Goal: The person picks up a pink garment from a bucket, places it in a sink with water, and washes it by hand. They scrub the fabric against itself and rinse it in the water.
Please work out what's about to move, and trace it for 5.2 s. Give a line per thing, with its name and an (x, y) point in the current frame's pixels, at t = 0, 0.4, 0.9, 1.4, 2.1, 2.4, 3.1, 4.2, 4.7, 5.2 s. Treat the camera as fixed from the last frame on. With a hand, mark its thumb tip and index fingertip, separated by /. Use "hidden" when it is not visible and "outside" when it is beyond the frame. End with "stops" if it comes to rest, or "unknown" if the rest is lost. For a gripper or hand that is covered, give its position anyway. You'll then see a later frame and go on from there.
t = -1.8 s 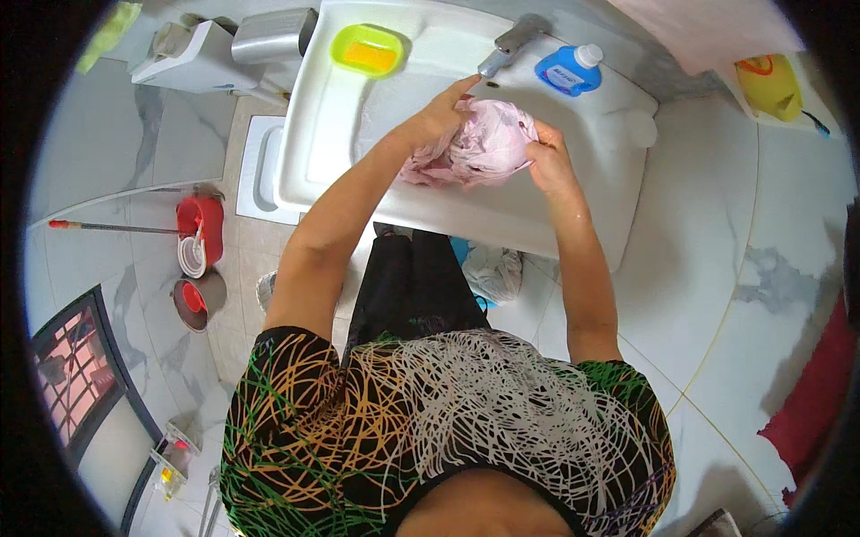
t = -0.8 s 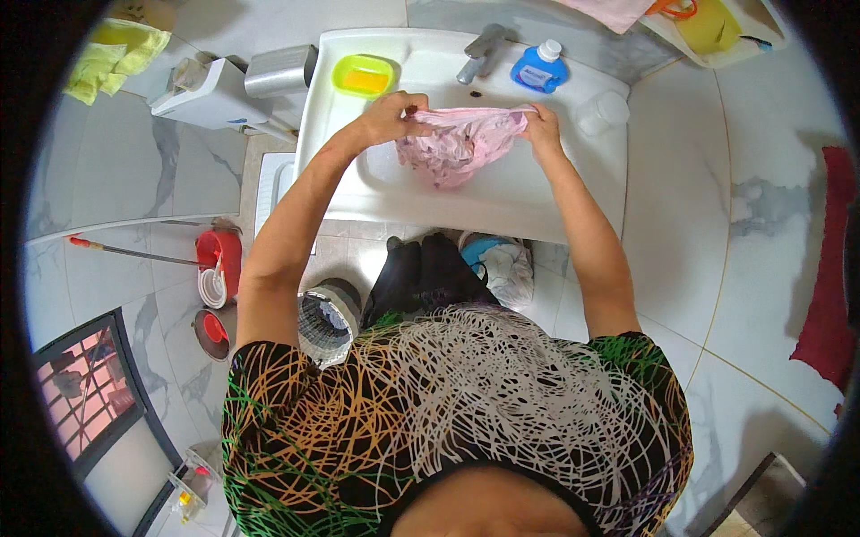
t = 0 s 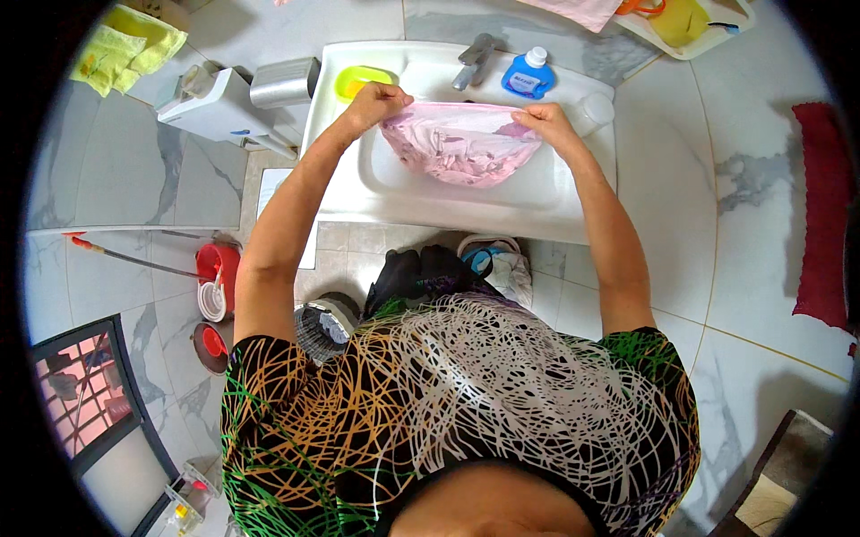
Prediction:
pink patterned garment: (461, 142) (452, 153) (442, 143) (414, 104) (399, 91) (420, 99) (439, 72) (444, 95) (456, 86) (456, 107)
left hand: (412, 98)/(408, 106) (397, 123)/(390, 113) (381, 147)/(393, 99) (402, 128)/(411, 89) (398, 126)/(397, 112) (384, 129)/(385, 93) (337, 27)/(361, 8) (388, 93)/(381, 60) (439, 110)/(445, 79) (407, 111)/(418, 94)
right hand: (517, 119)/(513, 122) (505, 127)/(508, 140) (493, 172)/(502, 133) (434, 150)/(430, 92) (439, 126)/(441, 107) (461, 118)/(467, 92) (529, 55)/(536, 48) (485, 98)/(486, 91) (475, 105)/(480, 98) (509, 115)/(507, 110)

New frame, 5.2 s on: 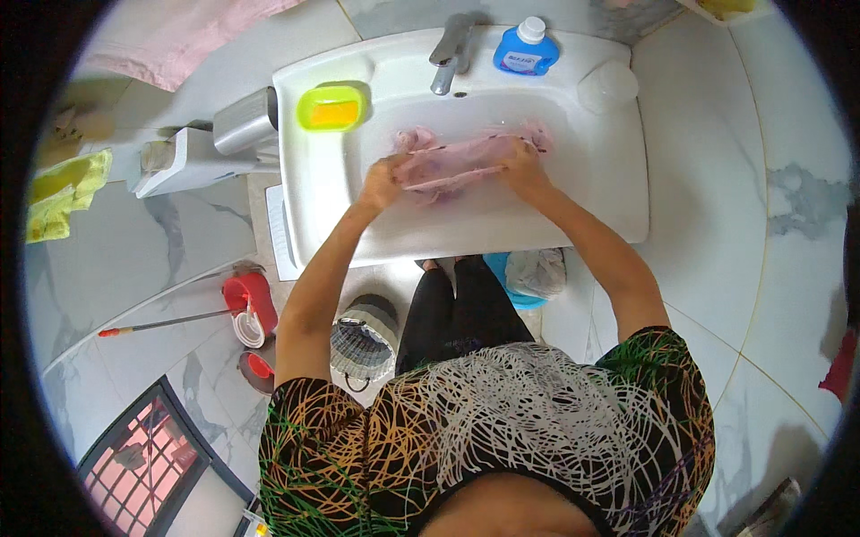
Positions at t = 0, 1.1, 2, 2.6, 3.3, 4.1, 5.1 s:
pink patterned garment: (454, 164) (400, 196) (390, 223) (395, 214) (402, 219) (424, 217) (381, 201)
left hand: (408, 176)/(416, 157) (474, 210)/(467, 211) (405, 208)/(401, 194) (421, 221)/(417, 213) (382, 181)/(406, 189) (415, 203)/(413, 208) (395, 208)/(366, 193)
right hand: (506, 164)/(505, 157) (432, 175)/(419, 180) (390, 228)/(389, 229) (405, 201)/(400, 199) (385, 220)/(398, 204) (417, 197)/(402, 200) (429, 185)/(417, 189)

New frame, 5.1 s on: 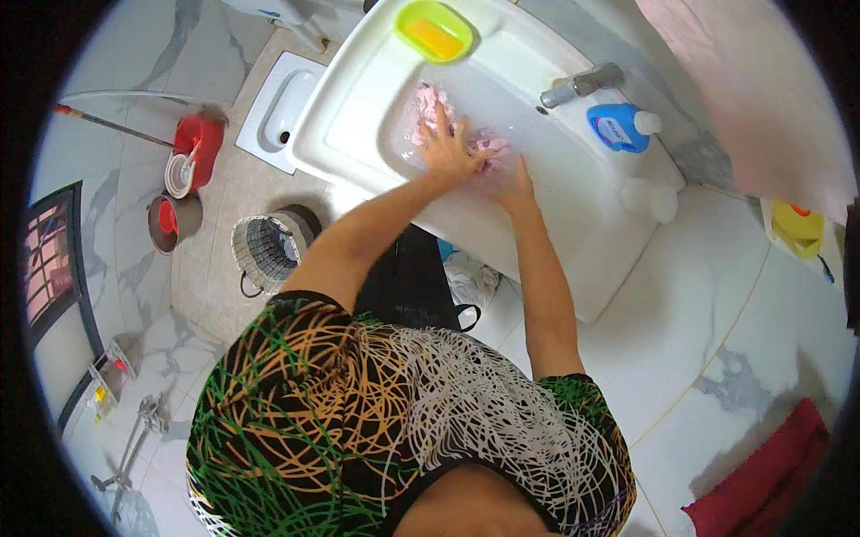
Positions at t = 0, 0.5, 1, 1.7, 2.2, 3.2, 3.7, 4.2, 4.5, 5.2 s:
pink patterned garment: (468, 138) (510, 163) (475, 162) (488, 122) (469, 124) (510, 157) (509, 149) (492, 150) (484, 148) (495, 157)
left hand: (488, 152)/(467, 122) (539, 211)/(533, 204) (487, 124)/(471, 120) (479, 161)/(495, 118) (461, 138)/(470, 120) (513, 113)/(514, 116) (486, 122)/(527, 120) (487, 141)/(490, 131) (495, 140)/(496, 134) (512, 145)/(507, 137)
right hand: (515, 154)/(496, 151) (529, 152)/(506, 146) (503, 146)/(484, 139) (516, 152)/(544, 141) (513, 169)/(531, 165) (531, 157)/(510, 143) (537, 152)/(505, 128) (519, 159)/(478, 151) (473, 162)/(474, 160) (486, 183)/(493, 160)

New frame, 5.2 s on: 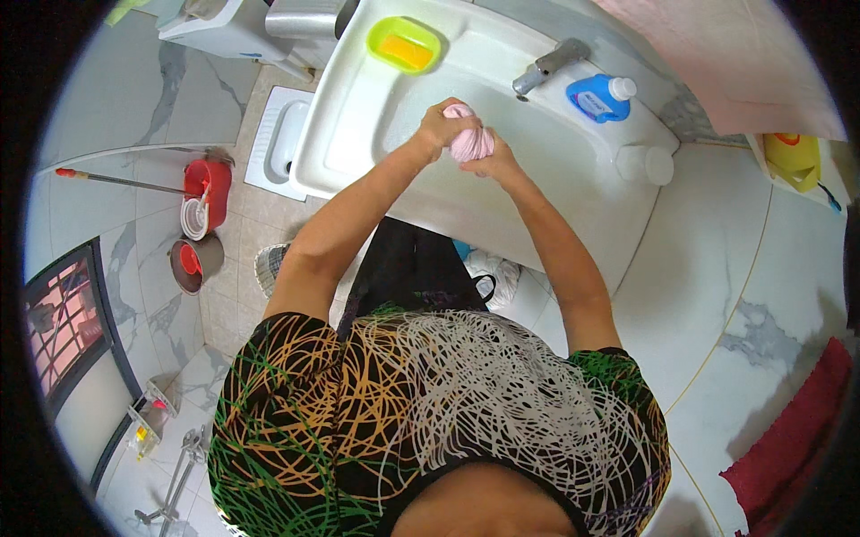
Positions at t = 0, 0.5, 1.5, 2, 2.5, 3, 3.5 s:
pink patterned garment: (468, 138) (505, 161) (456, 151) (437, 183) (417, 185) (412, 198) (346, 207)
left hand: (479, 122)/(475, 115) (518, 190)/(529, 178) (494, 134)/(468, 146) (464, 180)/(455, 185) (435, 176)/(433, 174) (371, 174)/(388, 177) (337, 213)/(335, 195)
right hand: (464, 167)/(470, 141) (527, 128)/(493, 116) (414, 193)/(416, 193) (390, 229)/(396, 223) (385, 229)/(388, 225) (473, 168)/(463, 167) (375, 206)/(361, 175)

